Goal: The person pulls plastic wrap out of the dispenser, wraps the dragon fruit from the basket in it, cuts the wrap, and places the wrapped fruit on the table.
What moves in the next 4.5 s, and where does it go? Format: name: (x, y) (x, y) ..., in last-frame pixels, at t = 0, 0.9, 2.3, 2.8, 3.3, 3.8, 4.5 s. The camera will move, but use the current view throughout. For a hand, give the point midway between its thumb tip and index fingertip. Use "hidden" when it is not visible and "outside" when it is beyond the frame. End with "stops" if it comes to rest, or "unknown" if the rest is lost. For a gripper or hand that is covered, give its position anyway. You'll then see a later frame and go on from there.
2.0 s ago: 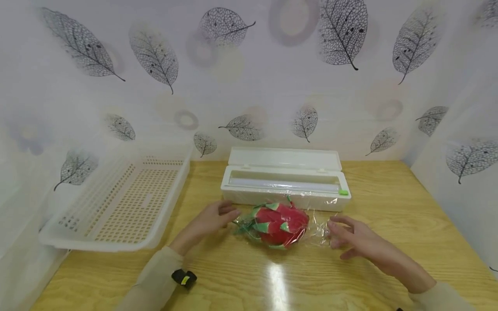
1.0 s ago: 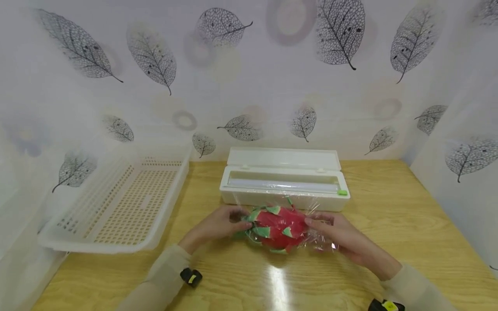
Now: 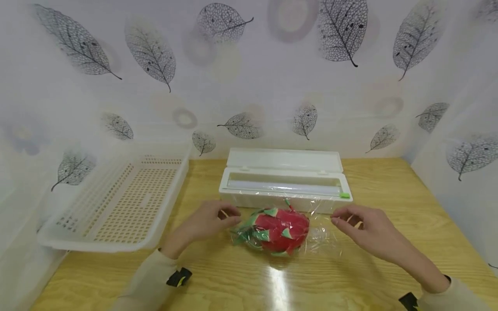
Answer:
left hand: (239, 220) (244, 217) (253, 208) (260, 215) (274, 231) (279, 231) (263, 236)
right hand: (331, 222) (331, 222) (318, 218) (319, 229) (325, 227) (333, 233) (302, 232)

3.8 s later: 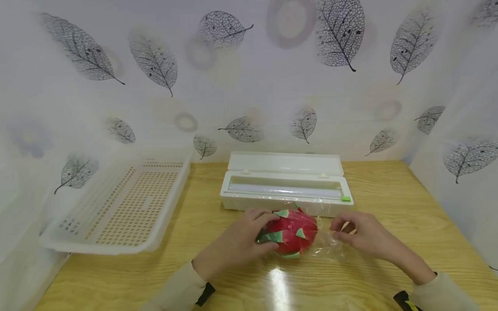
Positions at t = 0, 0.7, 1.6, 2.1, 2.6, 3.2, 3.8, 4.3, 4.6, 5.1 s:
left hand: (279, 234) (263, 239) (241, 206) (238, 200) (251, 190) (331, 191) (343, 199) (341, 199) stops
right hand: (333, 235) (302, 234) (336, 208) (346, 198) (351, 196) (349, 199) (352, 199) (351, 197) stops

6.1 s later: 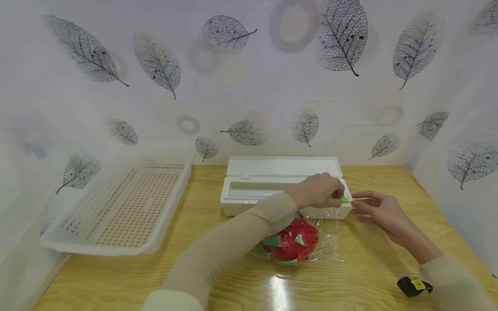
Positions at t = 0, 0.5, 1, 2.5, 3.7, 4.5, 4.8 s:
green cutter slider: (345, 200) (345, 200) (343, 200) (338, 200) stops
right hand: (352, 199) (352, 200) (351, 201) (344, 207) (343, 209) (344, 213) (336, 215)

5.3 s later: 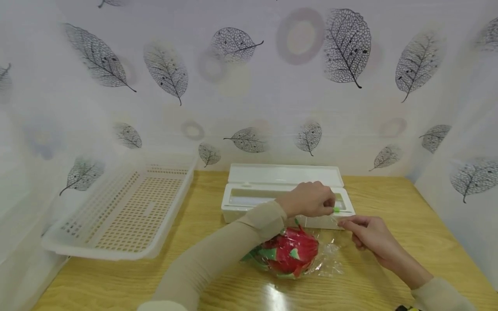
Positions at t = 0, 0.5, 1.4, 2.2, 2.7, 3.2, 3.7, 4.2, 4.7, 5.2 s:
right hand: (339, 224) (341, 225) (336, 222) (339, 222) (340, 223) (339, 224) (340, 221) (338, 213) (335, 215) (335, 217)

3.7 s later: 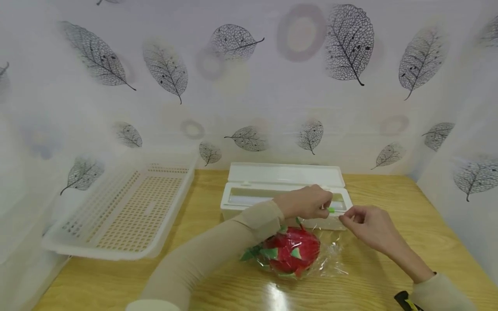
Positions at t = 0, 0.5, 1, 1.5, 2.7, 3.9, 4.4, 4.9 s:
green cutter slider: (331, 210) (331, 209) (331, 210) (330, 210) (327, 210) (308, 208) stops
left hand: (326, 212) (326, 212) (327, 212) (325, 212) (322, 212) (305, 211) stops
right hand: (342, 221) (339, 213) (337, 215) (337, 216) (339, 216) (336, 212) (330, 216) (329, 209)

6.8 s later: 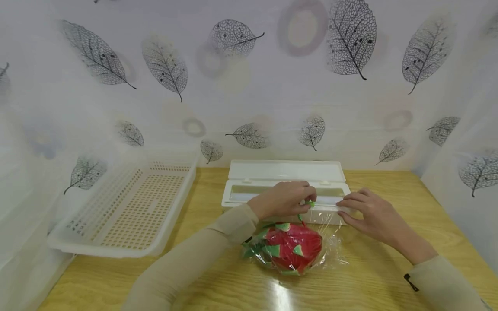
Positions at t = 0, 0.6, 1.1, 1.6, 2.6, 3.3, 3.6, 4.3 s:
green cutter slider: (310, 204) (310, 204) (308, 204) (306, 204) (294, 204) (293, 203) stops
left hand: (311, 205) (310, 207) (311, 208) (312, 207) (298, 208) stops

